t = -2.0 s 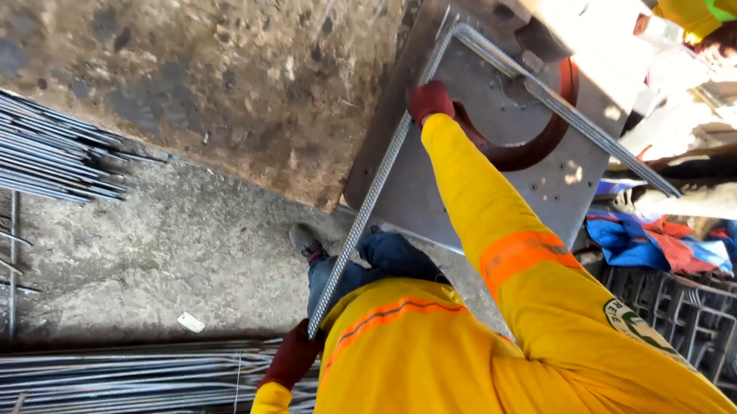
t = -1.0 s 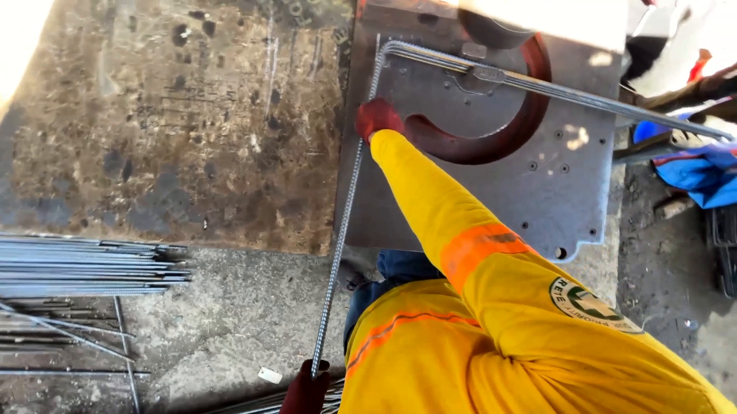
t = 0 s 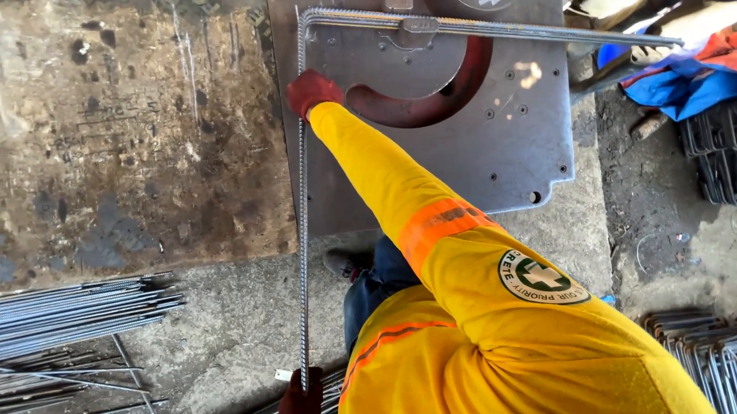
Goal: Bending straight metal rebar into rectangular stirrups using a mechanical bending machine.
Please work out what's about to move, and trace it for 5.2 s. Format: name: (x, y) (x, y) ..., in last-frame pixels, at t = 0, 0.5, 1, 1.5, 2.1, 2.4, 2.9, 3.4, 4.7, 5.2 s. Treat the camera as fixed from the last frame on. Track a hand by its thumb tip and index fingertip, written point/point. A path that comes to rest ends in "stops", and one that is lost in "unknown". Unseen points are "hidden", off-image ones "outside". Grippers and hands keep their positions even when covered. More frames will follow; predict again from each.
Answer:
bundle of ribbed steel rebar: (302, 71) (309, 97) (319, 145) (347, 210) (314, 217) (293, 197) (278, 212) (305, 216) (308, 83) (287, 117)
left hand: (317, 382)/(317, 372) (332, 382)/(334, 376) (346, 398)/(346, 395) (363, 408)/(361, 409) (345, 389)/(341, 383) (345, 380)/(339, 371) (332, 405)/(325, 393) (316, 300)/(324, 314) (335, 123)/(342, 110) (320, 143)/(315, 145)
right hand: (290, 83)/(299, 96) (390, 107)/(386, 96) (535, 270)/(543, 267) (431, 301)/(431, 295) (435, 311)/(447, 301) (368, 390)/(395, 371) outside outside (308, 408)/outside unknown

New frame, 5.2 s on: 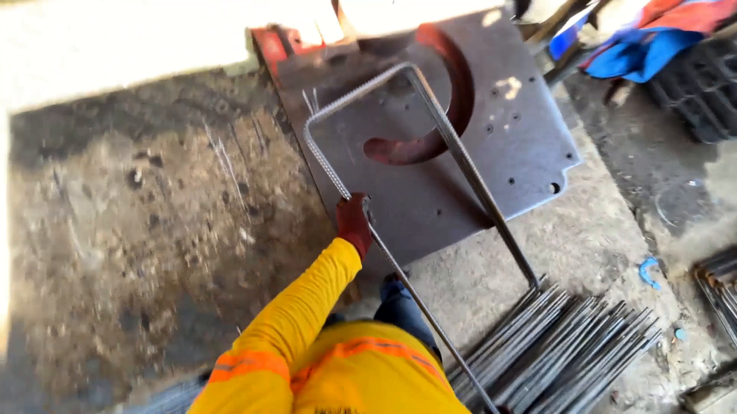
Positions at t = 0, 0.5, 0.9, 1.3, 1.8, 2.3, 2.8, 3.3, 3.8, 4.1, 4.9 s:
bundle of ribbed steel rebar: (334, 178) (292, 244) (299, 241) (316, 219) (320, 223) (318, 223) (284, 238) (295, 224) (303, 224) (304, 225) (307, 234)
left hand: (366, 192)/(362, 195) (310, 233)/(320, 235) (303, 222)/(312, 221) (352, 211)/(334, 206) (356, 218)/(351, 228) (296, 227)/(291, 220) (233, 182)/(226, 179) (221, 173)/(212, 166) (230, 174)/(219, 165) (231, 176)/(219, 166) (254, 66)/(239, 62)

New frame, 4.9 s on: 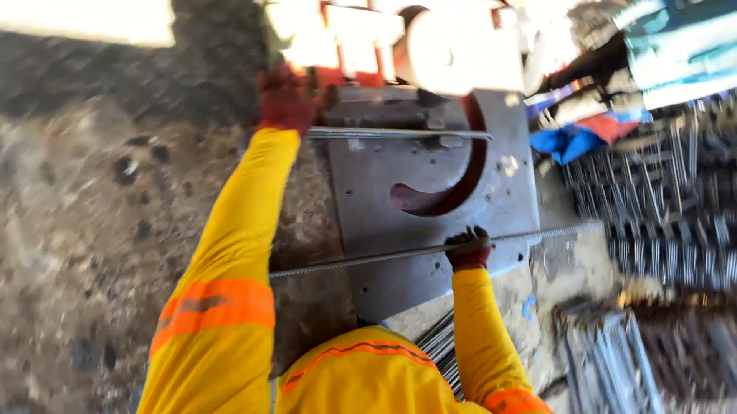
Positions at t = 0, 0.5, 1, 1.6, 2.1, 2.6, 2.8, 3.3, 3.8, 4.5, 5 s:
bundle of ribbed steel rebar: (322, 267) (345, 257) (338, 263) (351, 275) (376, 284) (384, 280) (389, 281) (371, 279) (360, 276) (356, 276) (369, 284)
left hand: (319, 87)/(301, 76) (315, 87)/(289, 53) (331, 98)/(298, 66) (412, 268)/(387, 250) (418, 269)/(393, 253) (410, 267)/(389, 252) (407, 265)/(391, 250) (417, 268)/(399, 256) (415, 269)/(401, 256) stops
right hand: (474, 223)/(472, 228) (497, 221)/(492, 224) (490, 226)/(483, 228) (507, 234)/(495, 236) (500, 233)/(491, 239) (522, 242)/(528, 229) (621, 235)/(578, 230) (584, 221)/(570, 223) (575, 222)/(568, 227) (571, 218)/(564, 222) (589, 214)/(580, 218)

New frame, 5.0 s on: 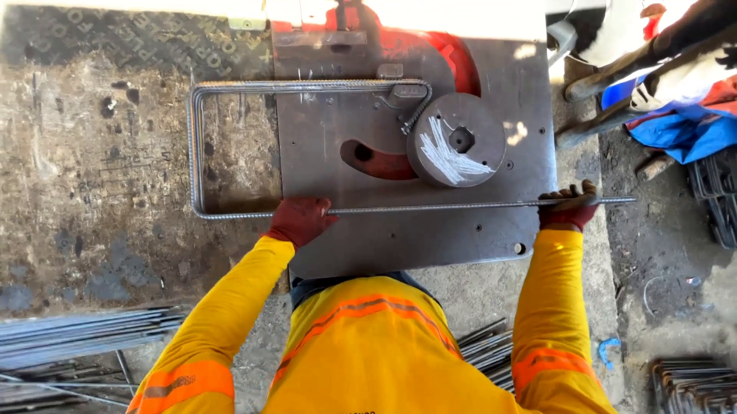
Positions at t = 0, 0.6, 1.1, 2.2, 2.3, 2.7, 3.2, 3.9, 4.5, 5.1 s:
bundle of ribbed steel rebar: (265, 214) (259, 213) (283, 212) (272, 73) (276, 75) (273, 62) (250, 76) (239, 77) (239, 77) (249, 75)
left hand: (334, 213)/(323, 200) (334, 220)/(323, 203) (266, 86)/(252, 70) (224, 185)/(236, 166) (234, 183)/(244, 169) (242, 175)/(257, 186) (219, 210)/(222, 206) (187, 132)/(192, 135) (175, 126)/(183, 132) (173, 120)/(189, 128)
right hand: (586, 178)/(575, 185) (636, 179)/(614, 193) (622, 188)/(603, 209) (545, 55)/(559, 38) (565, 20)/(542, 26) (516, 106)/(476, 115) (446, 183)/(405, 181) (404, 190)/(388, 183) (396, 179)/(387, 178) (384, 178)/(385, 176)

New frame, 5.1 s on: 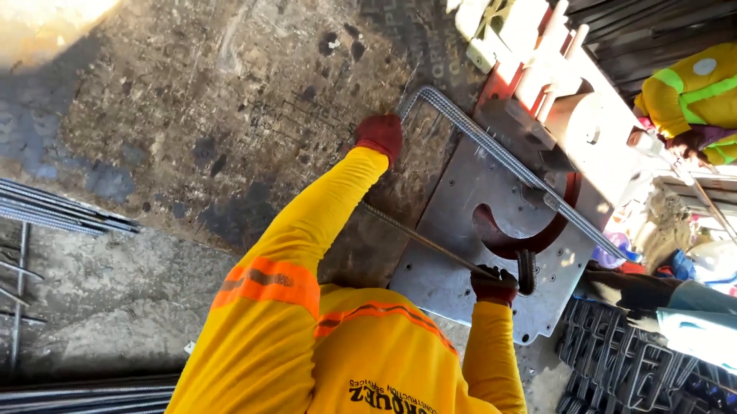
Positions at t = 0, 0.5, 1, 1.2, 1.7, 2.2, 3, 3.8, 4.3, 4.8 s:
bundle of ribbed steel rebar: (470, 129) (482, 136) (495, 137) (501, 138) (498, 140) (513, 159) (516, 170) (547, 202) (513, 169) (546, 189)
left hand: (394, 126)/(390, 133) (400, 141)/(385, 136) (391, 131)/(379, 116) (393, 131)/(380, 117) (391, 128)/(377, 117) (463, 219)/(456, 181) (471, 278)/(461, 262) (484, 280)/(475, 248) (486, 160)/(490, 141) (518, 180)/(521, 166)
right hand: (503, 266)/(499, 261) (511, 272)/(506, 270) (537, 281)/(534, 281) (542, 281)/(538, 282) (532, 284)/(524, 280) (525, 283)/(514, 278) (513, 328)/(519, 331) (519, 328)/(531, 331) (497, 274)/(489, 265) (526, 298)/(524, 292)

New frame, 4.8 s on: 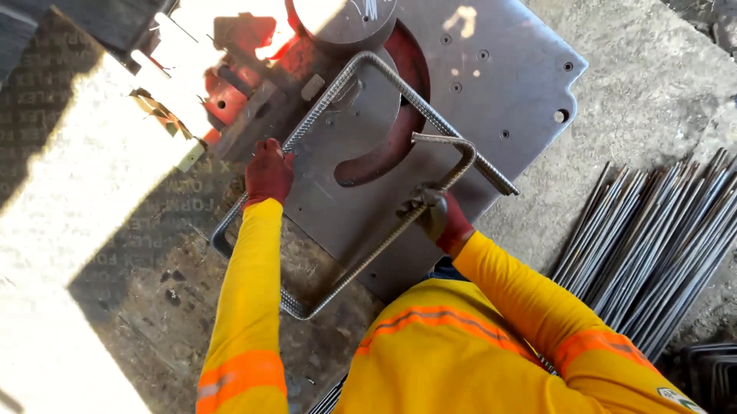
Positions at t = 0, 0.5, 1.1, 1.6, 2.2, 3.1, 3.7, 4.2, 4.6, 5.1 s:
bundle of ribbed steel rebar: (283, 149) (304, 138) (455, 165) (458, 195) (435, 209) (450, 196) (431, 215) (424, 228) (432, 221) (442, 207)
left hand: (288, 158)/(272, 154) (301, 132)/(296, 161) (316, 222)/(329, 217) (324, 233)/(340, 230) (312, 238)/(335, 238) (329, 203)/(331, 205) (314, 219)/(319, 222) (300, 219)/(305, 223) (212, 186)/(170, 173) (217, 179)/(182, 169)
right hand: (417, 195)/(411, 193) (422, 199)/(416, 195) (401, 96)/(400, 95) (393, 121)/(398, 103) (471, 281)/(456, 286) (453, 296)/(448, 300) (442, 308)/(437, 314) (435, 313)/(430, 324) (443, 304)/(439, 318) (454, 297)/(445, 309)

